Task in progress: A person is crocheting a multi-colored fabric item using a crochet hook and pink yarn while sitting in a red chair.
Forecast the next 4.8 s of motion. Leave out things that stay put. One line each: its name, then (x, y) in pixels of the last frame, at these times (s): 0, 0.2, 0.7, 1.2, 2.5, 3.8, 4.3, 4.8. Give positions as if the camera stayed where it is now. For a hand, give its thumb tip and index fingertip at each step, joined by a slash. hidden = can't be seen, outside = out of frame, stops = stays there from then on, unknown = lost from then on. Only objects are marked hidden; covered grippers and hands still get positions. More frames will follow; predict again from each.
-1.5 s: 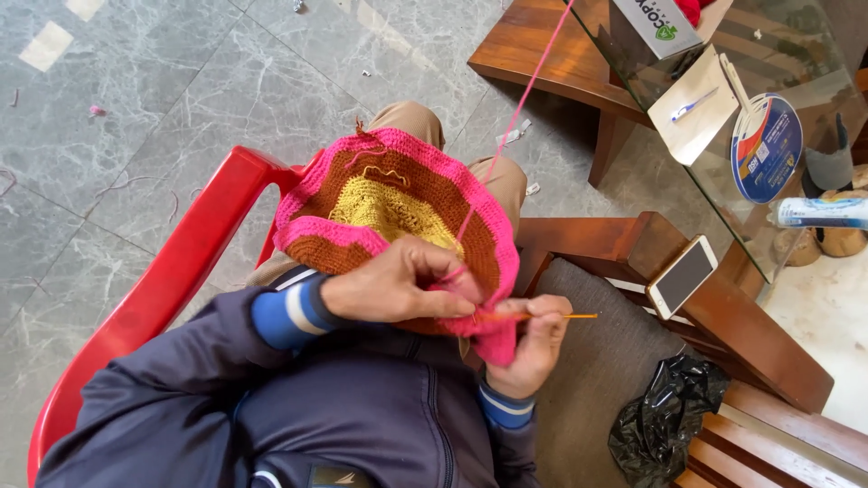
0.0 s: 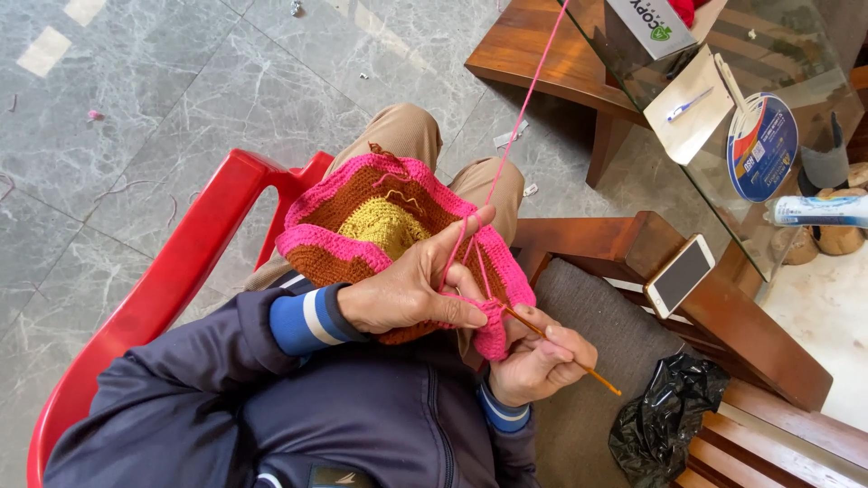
pink, brown and yellow crochet piece: (391, 228) (390, 228) (387, 227) (388, 226) (389, 228) (406, 150) (404, 115) (415, 88)
orange crochet hook: (560, 350) (553, 361) (532, 321) (547, 319) (547, 302) (597, 237) (545, 167) (614, 180)
pink yarn strand: (523, 108) (521, 108) (516, 108) (511, 105) (513, 109) outside outside outside
left hand: (480, 321)/(492, 210) (478, 317)/(498, 208) (496, 319)/(500, 214) (495, 307)/(521, 218) (477, 302)/(499, 227) (506, 201)/(527, 143) (530, 163)/(530, 93) (520, 138)/(533, 113)
right hand: (565, 353)/(560, 337) (552, 361)/(548, 349) (528, 317)/(522, 300) (542, 301)/(530, 282) (569, 302)/(550, 295) (610, 230)/(585, 224) (530, 156)/(533, 151) (613, 172)/(595, 171)

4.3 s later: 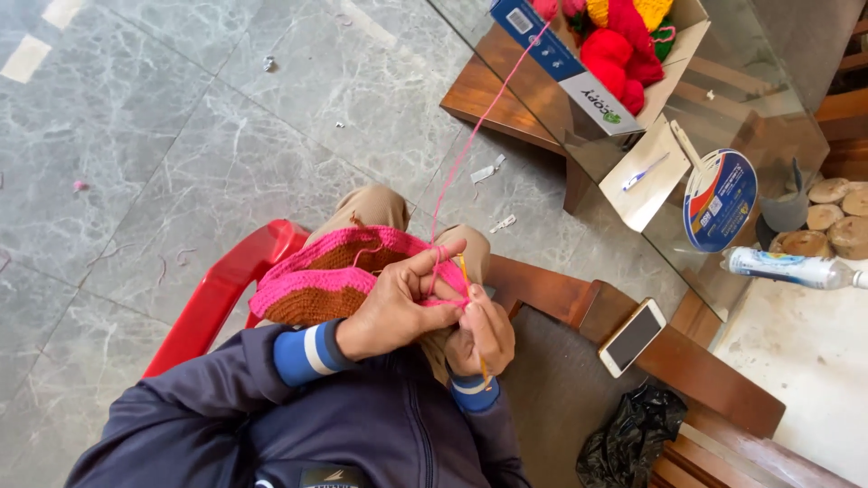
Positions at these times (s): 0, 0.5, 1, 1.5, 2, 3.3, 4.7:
pink, brown and yellow crochet piece: (353, 274) (359, 259) (369, 269) (429, 320) (423, 319) (407, 318) (371, 285)
orange crochet hook: (475, 323) (529, 346) (514, 331) (509, 318) (515, 328) (547, 312) (533, 308)
pink yarn strand: (475, 133) (465, 131) (489, 136) (445, 145) (466, 143) (505, 144) (505, 151)
left hand: (464, 313)/(468, 243) (450, 304)/(464, 279) (456, 323)/(462, 312) (438, 289)/(481, 246) (444, 254)/(440, 247) (473, 311)/(471, 205) (478, 317)/(487, 228)
right hand: (462, 314)/(467, 304) (525, 345)/(518, 327) (517, 326)/(501, 326) (528, 316)/(511, 312) (532, 325)/(517, 322) (559, 313)/(543, 304) (553, 309)/(534, 300)

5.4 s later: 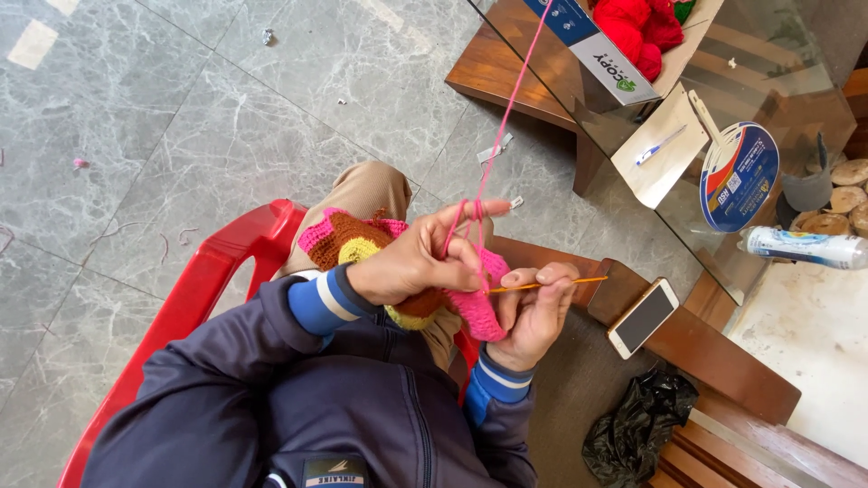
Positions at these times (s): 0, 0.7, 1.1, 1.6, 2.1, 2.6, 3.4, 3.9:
pink, brown and yellow crochet piece: (373, 251) (370, 236) (370, 242) (367, 240) (367, 240) (381, 240) (372, 240) (440, 301)
orange crochet hook: (545, 285) (525, 307) (541, 286) (536, 303) (550, 322) (530, 300) (553, 306) (542, 298)
pink yarn strand: (511, 104) (486, 100) (503, 102) (492, 103) (482, 105) (488, 107) (502, 111) (491, 116)
left hand: (480, 286)/(503, 203) (473, 300)/(492, 185) (473, 279)/(481, 168) (466, 270)/(476, 182) (470, 269)/(488, 218) (487, 308)/(499, 190) (462, 292)/(492, 242) (473, 287)/(469, 284)
right hand: (569, 285)/(546, 281) (495, 288)/(498, 276) (541, 278)/(528, 269) (542, 292)/(532, 290) (566, 334)/(542, 313) (534, 295)/(522, 285) (573, 308)/(548, 301) (561, 293)/(546, 292)

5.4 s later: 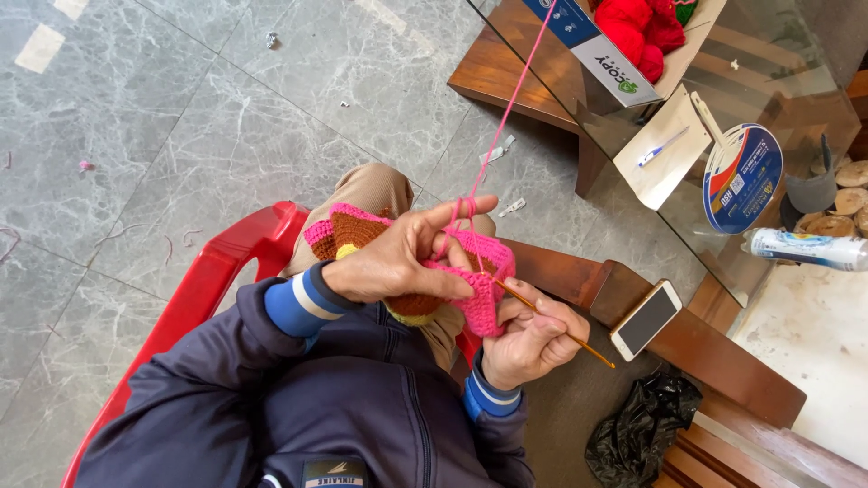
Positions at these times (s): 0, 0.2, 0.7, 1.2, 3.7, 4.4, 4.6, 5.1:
pink, brown and yellow crochet piece: (373, 241) (377, 239) (380, 246) (381, 238) (395, 304) (389, 314) (391, 311) (412, 315)
orange crochet hook: (553, 323) (553, 323) (544, 326) (555, 343) (485, 356) (496, 377) (483, 388) (472, 400)
pink yarn strand: (513, 103) (512, 105) (517, 99) (511, 108) (466, 203) (456, 221) (454, 217) (476, 217)
left hand: (471, 297)/(495, 198) (478, 301)/(502, 202) (482, 308)/(490, 189) (473, 297)/(505, 221) (431, 344)/(428, 344) (441, 389)/(460, 326) (431, 382)/(446, 315) (438, 383)/(448, 298)
right hand: (569, 329)/(546, 311) (564, 329)/(544, 314) (561, 337)/(542, 317) (561, 352)/(552, 334) (514, 442)/(509, 397) (461, 368)/(467, 358) (454, 376)/(462, 367) (463, 383)/(461, 371)

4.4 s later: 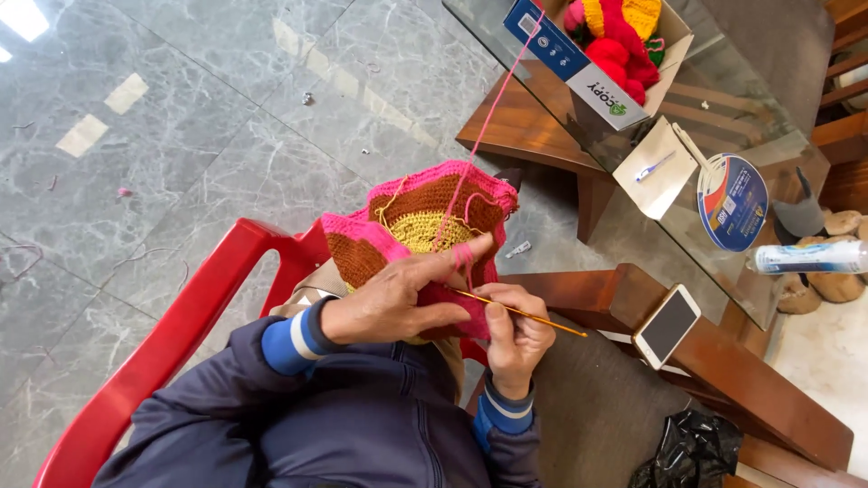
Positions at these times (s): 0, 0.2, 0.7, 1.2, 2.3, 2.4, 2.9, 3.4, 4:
pink, brown and yellow crochet piece: (418, 241) (420, 238) (441, 232) (468, 266) (480, 283) (468, 274) (479, 280) (474, 284) (488, 315)
orange crochet hook: (521, 312) (508, 323) (500, 325) (576, 327) (613, 349) (599, 355) (594, 360) (616, 359) (586, 352)
pink yarn strand: (483, 133) (481, 131) (501, 126) (527, 147) (551, 163) (559, 171) (554, 173) (533, 170) (562, 191)
left hand: (468, 313)/(487, 239) (458, 312)/(474, 227) (465, 303)/(475, 212) (502, 320)/(536, 246) (538, 316)/(569, 274) (552, 329)/(577, 273) (540, 339)/(567, 269) (530, 320)/(555, 295) (489, 365)/(491, 346)
right hand: (487, 302)/(491, 297) (480, 310)/(486, 305) (489, 308)/(488, 294) (578, 326)/(562, 314) (600, 340)/(594, 330) (579, 329)/(578, 317) (579, 346)/(580, 333) (606, 353)/(593, 340) (591, 352)/(571, 343)

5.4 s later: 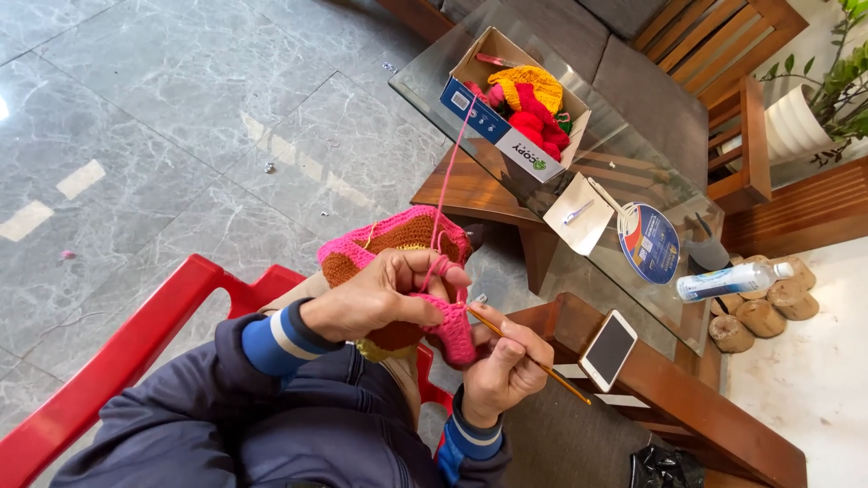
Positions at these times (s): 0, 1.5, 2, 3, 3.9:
orange crochet hook: (529, 355) (525, 345) (525, 357) (508, 341) (524, 338)
left hand: (448, 315)/(466, 285) (458, 329)/(477, 279) (449, 325)/(475, 286) (454, 296)/(442, 307) (455, 321)/(468, 249)
right hand: (515, 342)/(509, 330) (517, 338)/(508, 327) (506, 345)/(502, 332) (500, 333)/(499, 325) (519, 330)/(513, 318)

